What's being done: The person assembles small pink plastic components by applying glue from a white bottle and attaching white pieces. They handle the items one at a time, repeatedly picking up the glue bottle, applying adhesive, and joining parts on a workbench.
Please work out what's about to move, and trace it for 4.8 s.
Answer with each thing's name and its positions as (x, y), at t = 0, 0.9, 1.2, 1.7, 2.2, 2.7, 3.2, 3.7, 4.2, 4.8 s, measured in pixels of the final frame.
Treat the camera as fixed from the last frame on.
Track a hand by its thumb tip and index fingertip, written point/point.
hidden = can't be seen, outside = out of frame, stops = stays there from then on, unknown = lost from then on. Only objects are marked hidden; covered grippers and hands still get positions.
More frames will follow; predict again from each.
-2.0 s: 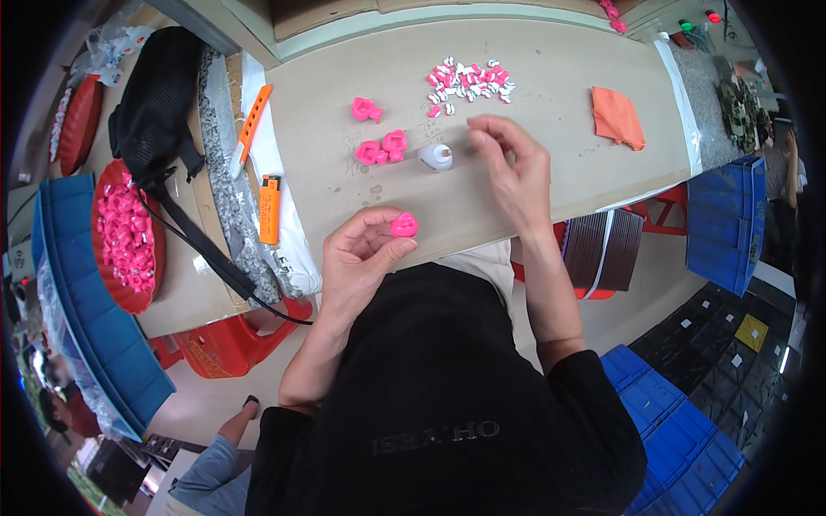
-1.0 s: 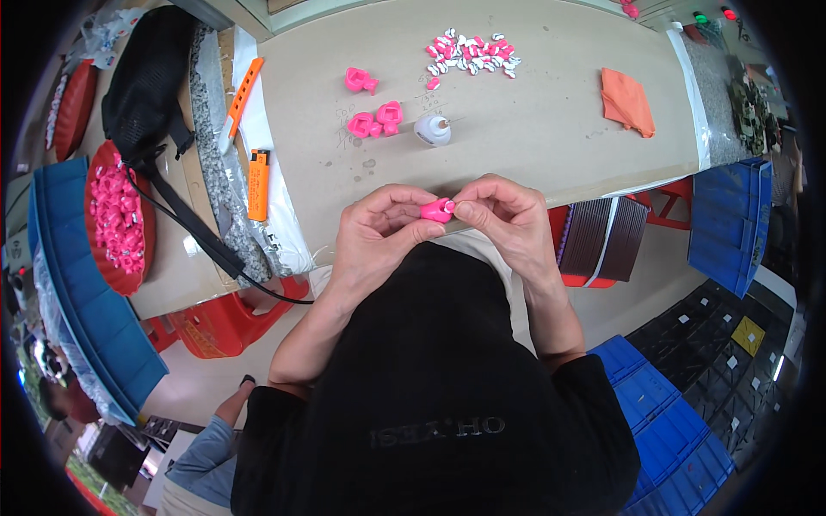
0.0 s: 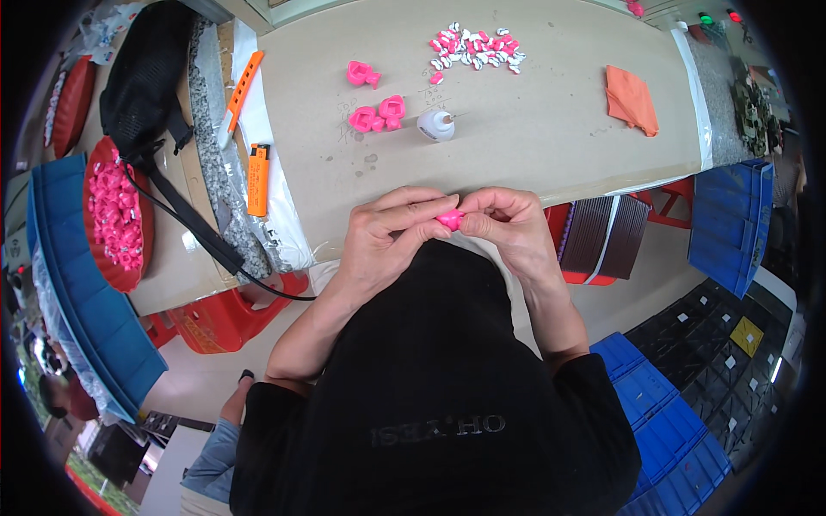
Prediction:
white glue bottle: (436, 124) (436, 124) (436, 124) (436, 124) (436, 124) (454, 134) stops
pink plastic toy figure: (449, 219) (449, 215) (447, 213) (443, 212) (405, 190) (391, 194) (403, 204) (405, 201) stops
small pink-and-white insert: hidden hidden hidden hidden (416, 185) (405, 192) (412, 207) (415, 203) stops
left hand: (441, 225)/(452, 201) (434, 221)/(452, 193) (442, 223)/(448, 192) (438, 220)/(444, 192) (406, 203)/(407, 172) (413, 205)/(401, 168) (421, 213)/(417, 180) (420, 209)/(418, 174) stops
right hand: (463, 219)/(458, 210) (462, 214)/(456, 205) (459, 212)/(454, 203) (458, 212)/(451, 204) (450, 149)/(465, 114) (448, 150)/(457, 121) stops

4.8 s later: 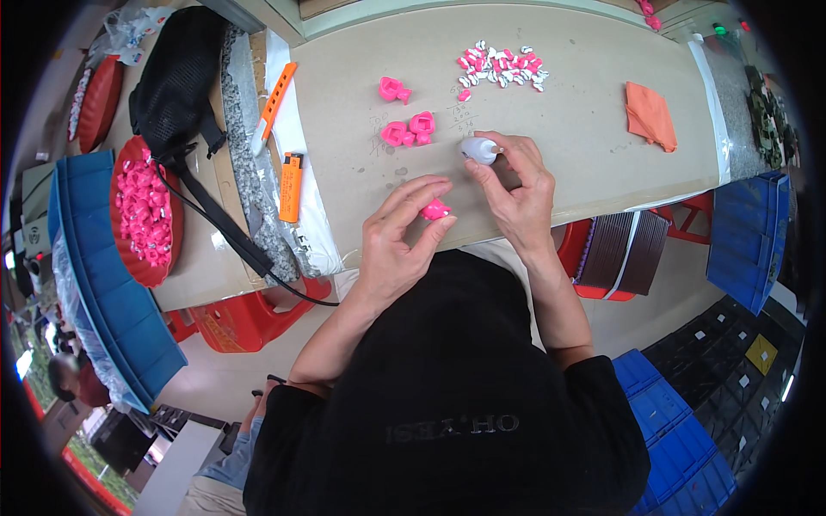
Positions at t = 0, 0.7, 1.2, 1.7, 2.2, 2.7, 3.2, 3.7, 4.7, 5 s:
white glue bottle: (480, 150) (496, 159) (526, 216) (530, 249) (533, 252) (530, 252) (527, 251) (545, 220) (511, 225) (515, 227)
pink plastic toy figure: (435, 209) (436, 208) (434, 208) (428, 211) (433, 220) (433, 219) (433, 218) (430, 220) (463, 225) (470, 231)
left hand: (448, 221)/(445, 184) (444, 223)/(438, 188) (442, 225)/(444, 187) (435, 230)/(437, 193) (444, 237)/(436, 203) (441, 238)/(436, 201) (441, 237)/(435, 202) (441, 237)/(432, 204) (456, 236)/(459, 211) (459, 237)/(466, 219)
right hand: (473, 164)/(483, 139) (484, 168)/(492, 143) (510, 228)/(522, 190) (504, 262)/(523, 220) (507, 266)/(524, 223) (510, 267)/(520, 229) (507, 265)/(516, 229) (540, 237)/(538, 206) (480, 232)/(476, 229) (484, 234)/(483, 236)

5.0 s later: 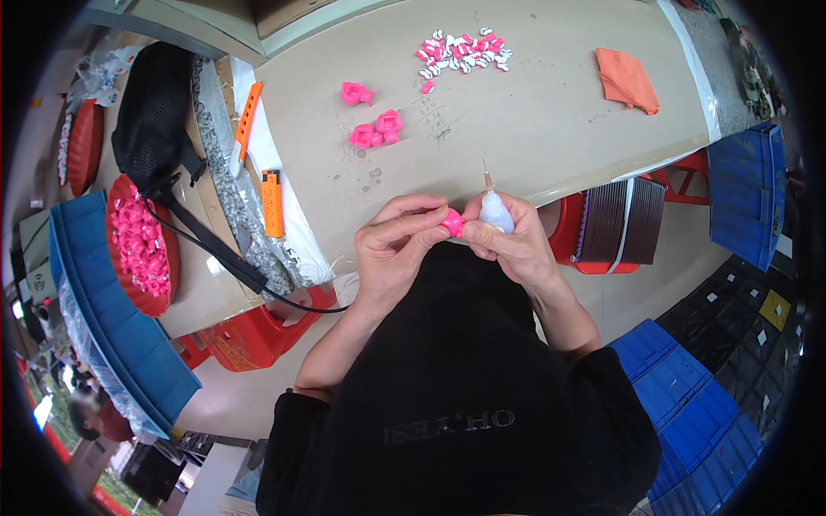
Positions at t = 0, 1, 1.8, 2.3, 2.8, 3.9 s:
white glue bottle: (496, 213) (494, 209) (506, 195) (516, 194) (480, 197) (517, 226)
pink plastic toy figure: (452, 223) (452, 222) (428, 207) hidden hidden (376, 227)
pink plastic toy figure: (364, 137) (364, 137) (364, 137) (364, 138) (437, 222) (410, 195)
left hand: (442, 230)/(446, 211) (443, 231)/(445, 210) (418, 215)/(421, 191) (373, 146)/(353, 124) (425, 221)/(419, 197) (412, 209)/(407, 187)
right hand: (465, 224)/(466, 226) (468, 221)/(465, 224) (483, 201)/(474, 200) (491, 198)/(485, 197) (455, 205)/(446, 203) (486, 242)/(505, 189)

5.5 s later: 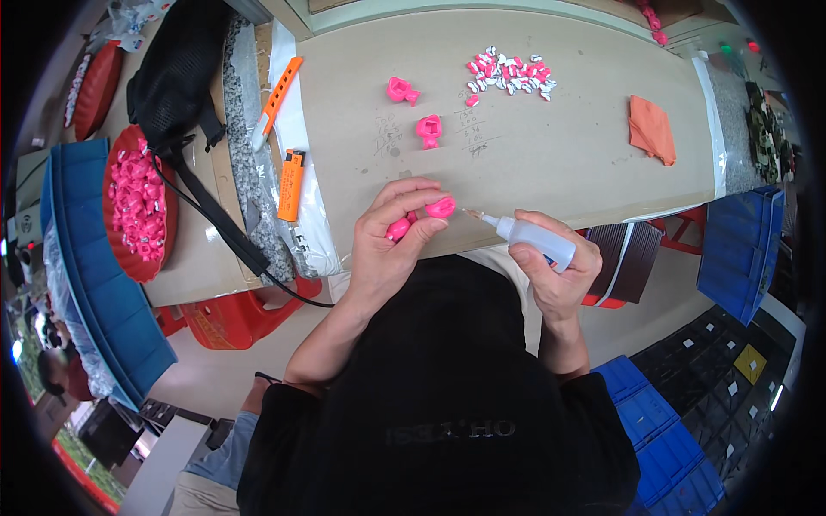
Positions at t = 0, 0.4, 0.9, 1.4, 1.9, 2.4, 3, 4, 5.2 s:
white glue bottle: (534, 240) (531, 241) (520, 173) (479, 143) stops
pink plastic toy figure: (399, 228) (402, 227) (394, 233) (392, 237) (408, 238) (421, 241) (423, 247) (425, 253) (424, 256)
pink plastic toy figure: (440, 206) (444, 206) (434, 211) (432, 214) (456, 222) (470, 227) (474, 240) (473, 247) (473, 248)
small pink-and-white insert: hidden hidden hidden hidden (510, 173) (480, 226) (485, 239) (481, 244) (479, 246)
left hand: (440, 220)/(440, 197) (444, 220)/(445, 196) (437, 228)/(434, 204) (434, 231)/(433, 208) (453, 235)/(452, 210) (466, 236)/(475, 215) (466, 244)/(480, 222) (458, 249)/(476, 232) (458, 246)/(478, 232)
right hand: (504, 251)/(522, 215) (502, 252)/(519, 216) (500, 183)/(516, 146) (526, 139)/(537, 122) (517, 174)/(516, 170) (489, 227)/(488, 224) (488, 238)/(487, 234) (484, 242)/(486, 243) (484, 251)/(485, 243)

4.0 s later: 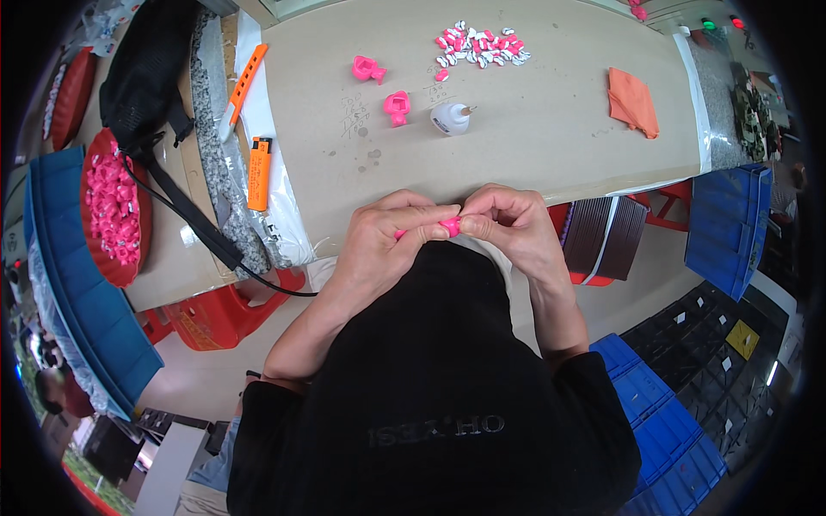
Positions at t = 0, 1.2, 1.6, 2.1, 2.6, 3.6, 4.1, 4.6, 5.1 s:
white glue bottle: (450, 117) (450, 117) (450, 117) (450, 117) (450, 117) (453, 119) (471, 127) (507, 179) (479, 179)
pink plastic toy figure: (400, 235) (399, 238) (398, 238) (396, 236) (387, 220) hidden hidden hidden hidden
pink plastic toy figure: (449, 226) (449, 227) (448, 227) (446, 225) (439, 209) hidden hidden hidden hidden
pink plastic toy figure: (396, 107) (396, 107) (396, 107) (396, 107) (396, 107) (396, 107) (396, 107) (441, 186) (422, 188)
left hand: (434, 229)/(453, 210) (435, 226)/(454, 210) (436, 227)/(453, 210) (435, 226)/(449, 210) (431, 212)/(444, 190) (73, 202)/(69, 197) (394, 107)/(375, 80) (454, 207)/(443, 167) (430, 208)/(420, 172)
right hand: (462, 221)/(463, 221) (461, 229)/(462, 221) (459, 229)/(461, 219) (458, 227)/(459, 219) (457, 213)/(453, 204) (451, 145)/(468, 107) (456, 141)/(465, 112) (492, 193)/(494, 154) (454, 197)/(477, 154)

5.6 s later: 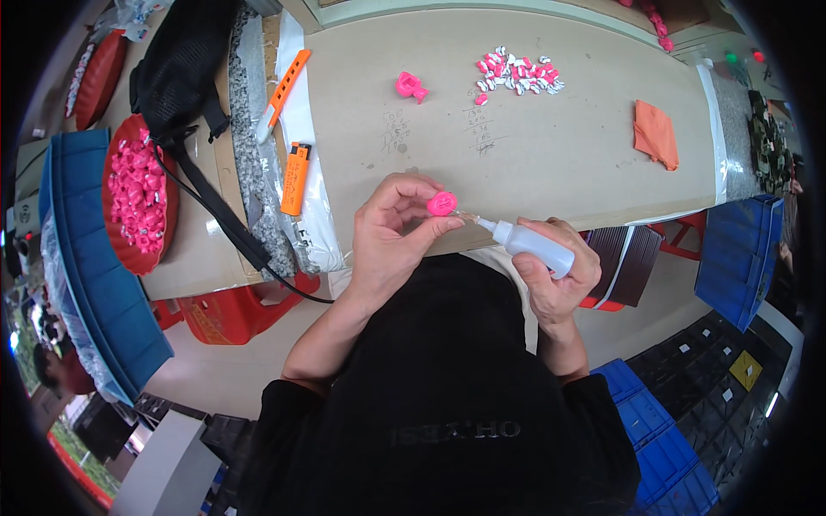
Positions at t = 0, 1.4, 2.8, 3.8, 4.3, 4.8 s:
white glue bottle: (534, 246) (550, 222) (463, 143) stops
pink plastic toy figure: (441, 204) (440, 203) (464, 221) (479, 235) (478, 232) (456, 233)
small pink-and-white insert: hidden hidden (479, 216) (489, 235) (486, 232) hidden
left hand: (453, 221)/(437, 196) (451, 225)/(437, 195) (462, 235)/(460, 208) (470, 240)/(483, 219) (468, 237)/(481, 218) (446, 239)/(454, 217)
right hand: (504, 256)/(526, 222) (524, 230)/(539, 197) (491, 227)/(491, 212) (493, 237)/(493, 232) (491, 232)/(490, 228) (470, 235)/(470, 229)

